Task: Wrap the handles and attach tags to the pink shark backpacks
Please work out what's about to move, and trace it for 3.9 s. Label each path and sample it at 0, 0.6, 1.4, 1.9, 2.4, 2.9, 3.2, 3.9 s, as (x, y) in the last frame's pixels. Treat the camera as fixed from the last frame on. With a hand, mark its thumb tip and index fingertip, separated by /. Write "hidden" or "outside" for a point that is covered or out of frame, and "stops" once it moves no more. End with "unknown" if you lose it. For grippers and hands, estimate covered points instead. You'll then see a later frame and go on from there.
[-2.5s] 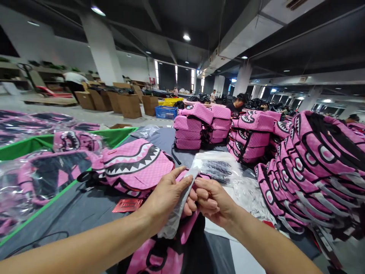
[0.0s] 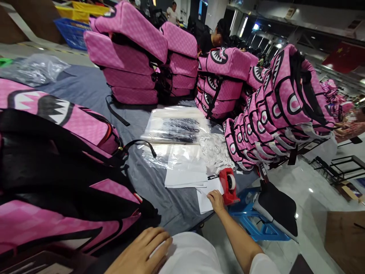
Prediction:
white tissue paper sheet: (208, 196) (207, 197) (171, 217) (137, 255) (152, 237) outside outside outside
black and red hang tag: (40, 264) (40, 264) (40, 264) outside outside outside hidden hidden
right hand: (206, 195)/(206, 198) (206, 187)/(205, 191) (176, 195)/(176, 194) (130, 231)/(125, 238) (125, 234)/(118, 249) (13, 213)/(30, 216) outside/(9, 217) outside

